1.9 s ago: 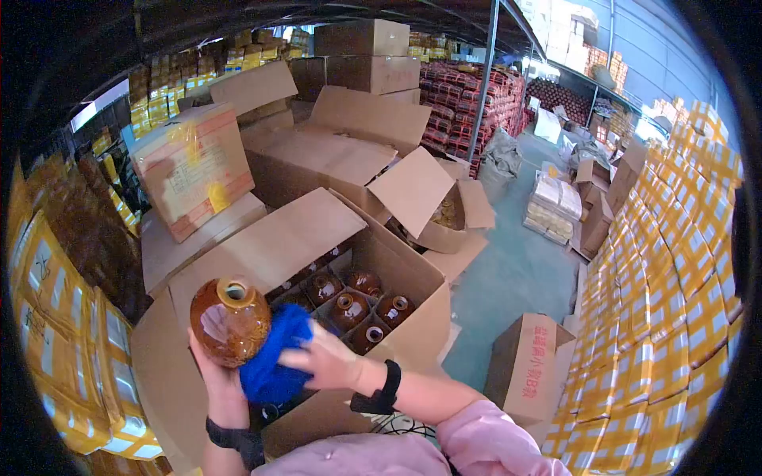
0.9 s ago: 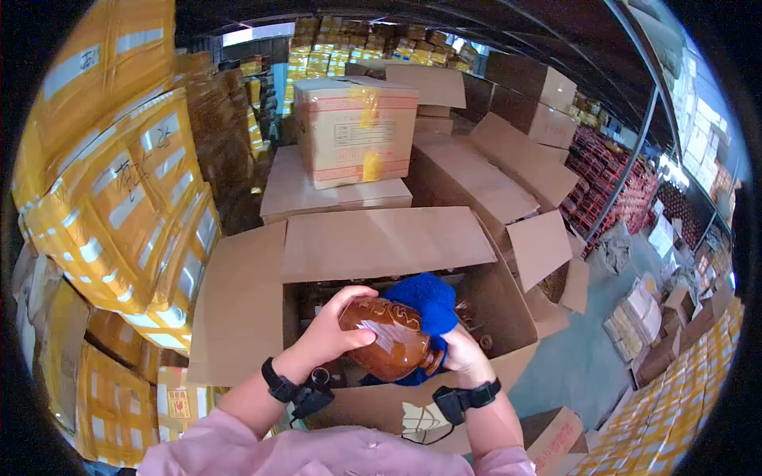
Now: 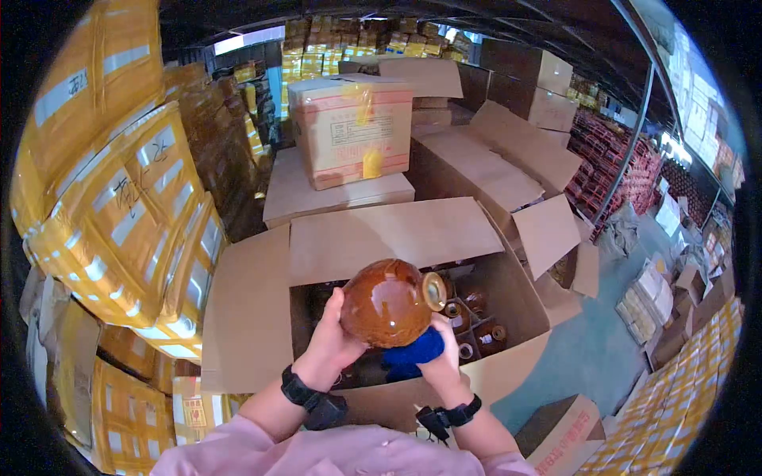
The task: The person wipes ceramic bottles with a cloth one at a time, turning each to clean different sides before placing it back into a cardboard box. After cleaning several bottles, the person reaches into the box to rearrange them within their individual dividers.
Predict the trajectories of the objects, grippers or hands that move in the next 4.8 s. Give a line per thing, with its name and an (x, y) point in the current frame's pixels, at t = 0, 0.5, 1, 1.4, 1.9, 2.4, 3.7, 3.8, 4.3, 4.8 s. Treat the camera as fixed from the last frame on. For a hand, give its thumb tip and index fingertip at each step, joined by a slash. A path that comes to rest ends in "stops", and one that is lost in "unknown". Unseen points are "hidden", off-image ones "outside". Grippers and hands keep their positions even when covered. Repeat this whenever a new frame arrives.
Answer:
blue cloth: (413, 351) (434, 315) (455, 280) (390, 329) (358, 367) (363, 367) (529, 350) (527, 350) (475, 312) (439, 322)
brown glazed ceramic bottle: (388, 303) (372, 312) (412, 325) (383, 355) hidden hidden (389, 370) stops
brown glazed ceramic bottle: (336, 376) (336, 376) (336, 376) (336, 376) (336, 376) (336, 376) (348, 381) (353, 378) (374, 310) (395, 303)
left hand: (330, 284)/(372, 279) (364, 329)/(350, 280) (355, 349)/(354, 296) (174, 339)/(186, 303) (182, 359)/(192, 335) (208, 359)/(216, 341) (337, 378)/(336, 374) (347, 377)/(348, 367) (345, 311)/(340, 296) (371, 297)/(358, 264)
right hand: (411, 350)/(426, 320) (424, 338)/(440, 288) (436, 308)/(448, 267) (410, 340)/(390, 313) (382, 371)/(355, 363) (388, 367)/(365, 356) (520, 343)/(541, 318) (524, 344)/(539, 321) (477, 317)/(458, 302) (451, 295)/(417, 287)

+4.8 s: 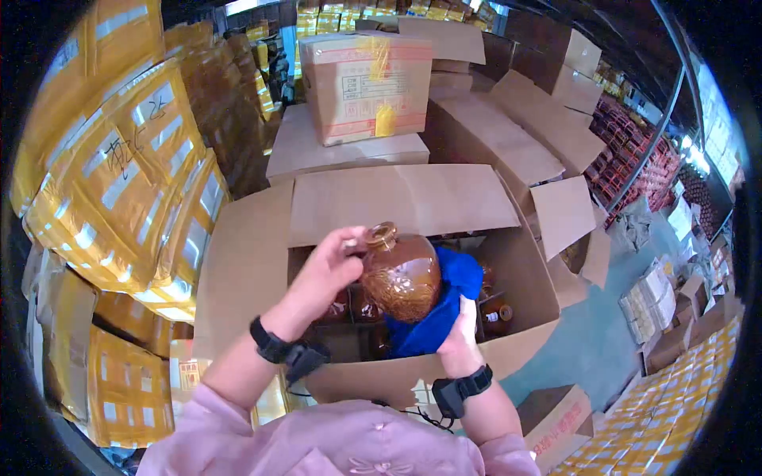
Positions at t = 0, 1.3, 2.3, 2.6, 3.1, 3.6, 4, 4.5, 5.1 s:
blue cloth: (446, 300) (393, 281) (458, 268) (422, 288) (439, 269) (393, 310) (429, 283) (431, 296) (479, 272)
brown glazed ceramic bottle: (400, 275) (352, 296) (381, 317) (362, 304) (399, 330) (400, 325) (402, 322) (375, 326) (383, 309)
left hand: (373, 267)/(361, 228) (328, 286)/(363, 262) (330, 295)/(377, 286) (327, 294)/(379, 291) (372, 376)/(378, 291) (378, 336)/(367, 275) (379, 361)/(413, 319) (365, 370)/(368, 297) (322, 291)/(375, 295)
right hand: (463, 271)/(425, 258) (397, 324)/(407, 246) (485, 271)/(449, 244) (434, 315)/(447, 254) (451, 290)/(430, 266) (407, 337)/(410, 284) (429, 276)/(408, 280) (427, 293)/(406, 284) (483, 273)/(450, 248)

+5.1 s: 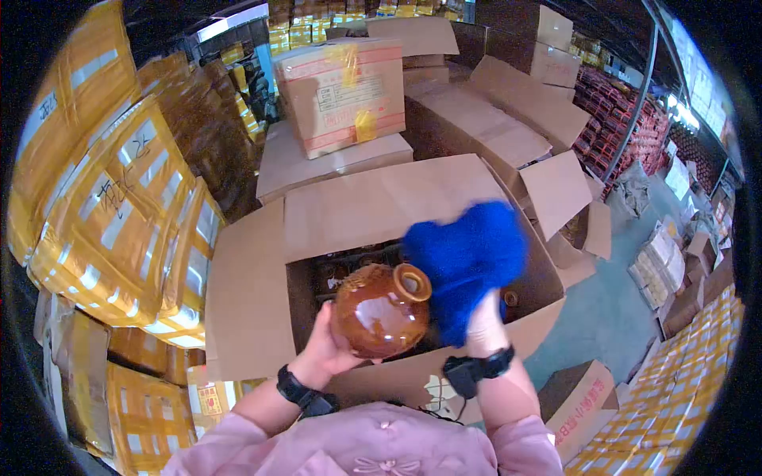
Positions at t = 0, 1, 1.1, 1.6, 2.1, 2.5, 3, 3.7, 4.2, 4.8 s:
blue cloth: (468, 262) (361, 309) (367, 309) (410, 309) (420, 335) (426, 263) (467, 278) (572, 344) (568, 340) (575, 344)
brown glazed ceramic bottle: (381, 311) hidden hidden (338, 284) (394, 285) (377, 264) (347, 290) (364, 350) (355, 353) (352, 352)
left hand: (319, 301)/(372, 298) (368, 330)/(356, 285) (366, 334)/(363, 291) (296, 317)/(304, 258) (367, 327)/(346, 251) (390, 306)/(367, 229) (352, 286)/(355, 262) (355, 361)/(374, 346) (348, 358)/(357, 358) (404, 348)/(431, 334)
right hand: (471, 262)/(437, 242) (381, 338)/(366, 280) (388, 333)/(374, 278) (407, 316)/(404, 285) (450, 282)/(416, 265) (396, 294)/(405, 262) (484, 274)/(493, 255) (608, 358)/(610, 344) (613, 349)/(616, 337) (633, 359)/(633, 336)

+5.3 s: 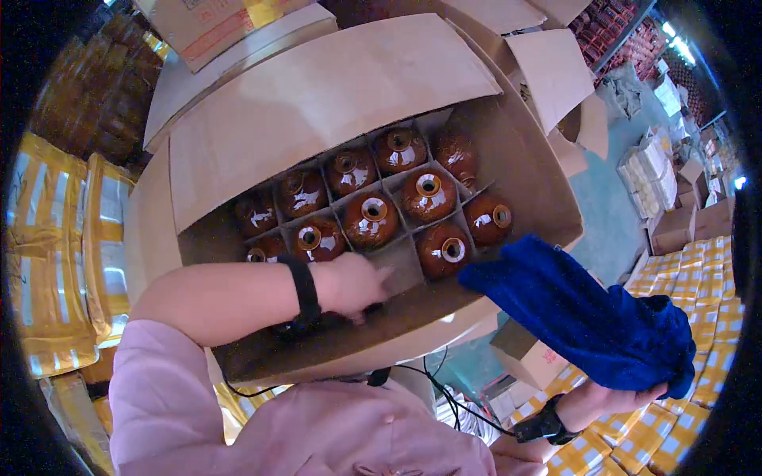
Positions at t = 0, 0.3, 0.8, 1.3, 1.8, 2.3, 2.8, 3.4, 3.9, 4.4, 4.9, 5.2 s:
blue cloth: (595, 321) (597, 333) (619, 367) (621, 366) (627, 322) (613, 370) (641, 373) (669, 166) (487, 103) (469, 36) (469, 52) (471, 57)
large cardboard box with dividers: (363, 224) (363, 224) (363, 224) (375, 220) (368, 206) (363, 224) (367, 231) (380, 216) (364, 238) (391, 193) (424, 165) (433, 148)
left hand: (362, 303)/(395, 295) (443, 267)/(467, 248) (422, 274)/(456, 254) (375, 162)/(393, 122) (223, 134)/(222, 84) (156, 139)/(177, 106) (113, 117)/(169, 100) (236, 115)/(231, 131) (153, 318)/(115, 260) unknown
right hand: (668, 383)/(670, 349) (667, 402)/(672, 369) (671, 431)/(683, 389) (671, 407)/(671, 373) (651, 346)/(649, 299) (640, 385)/(636, 352) (661, 392)/(660, 372) (705, 173)/(680, 142) (493, 83)/(461, 47) (473, 17)/outside (472, 41)/(455, 9) (475, 51)/(462, 20)

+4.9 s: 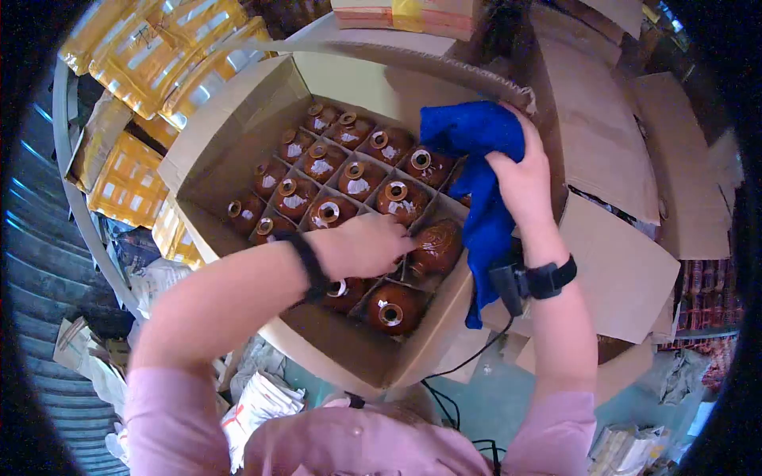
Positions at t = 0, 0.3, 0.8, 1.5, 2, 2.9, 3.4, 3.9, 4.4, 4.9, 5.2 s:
blue cloth: (479, 161) (477, 167) (468, 171) (404, 202) (448, 181) (444, 187) (413, 175) (398, 225) (438, 262) (410, 242) (344, 295)
brown glazed ceramic bottle: (436, 248) (436, 248) (446, 254) (378, 231) (379, 196) (400, 249) (438, 284) (367, 284) (338, 273) (366, 311) (286, 292)
large cardboard box with dividers: (345, 208) (351, 205) (339, 205) (328, 212) stops
left hand: (392, 265)/(405, 249) (423, 264)/(452, 254) (437, 265)/(454, 227) (351, 178)/(368, 177) (389, 244)/(324, 156) (399, 286)/(367, 181) (379, 358)/(383, 191) (370, 312)/(337, 203) (243, 296)/(333, 238) (332, 386)/(328, 361) (253, 325)/(286, 256)
right hand: (491, 152)/(506, 111) (486, 164)/(509, 128) (475, 168)/(494, 129) (410, 213)/(399, 161) (449, 175)/(421, 149) (430, 202)/(429, 159) (436, 189)/(402, 194) (412, 255)/(412, 174) (425, 266)/(436, 205) (392, 251)/(363, 239) (368, 339)/(357, 286)

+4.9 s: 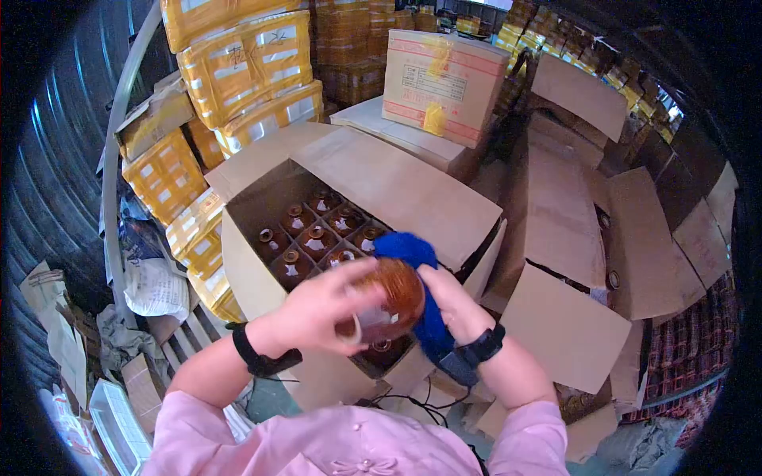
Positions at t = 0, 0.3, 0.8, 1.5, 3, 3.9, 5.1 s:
blue cloth: (417, 268) (389, 270) (400, 273) (408, 295) (392, 273) (403, 288) (466, 181)
brown glazed ceramic bottle: (386, 300) (339, 277) (372, 327) (361, 275) (370, 338) (338, 283) (385, 258)
large cardboard box with dividers: (355, 256) (355, 256) (355, 256) (355, 256) (355, 256) (355, 256) (367, 247)
left hand: (361, 336)/(385, 288) (328, 280)/(345, 256) (348, 370)/(356, 288) (352, 336)/(325, 249) (352, 374)/(369, 317) (294, 262)/(324, 246) (397, 262)/(397, 232)
right hand: (406, 270)/(388, 262) (392, 304)/(401, 261) (390, 269)/(366, 278) (417, 255)/(398, 238) (399, 293)/(370, 293) (381, 297)/(404, 258) (489, 158)/(483, 147)

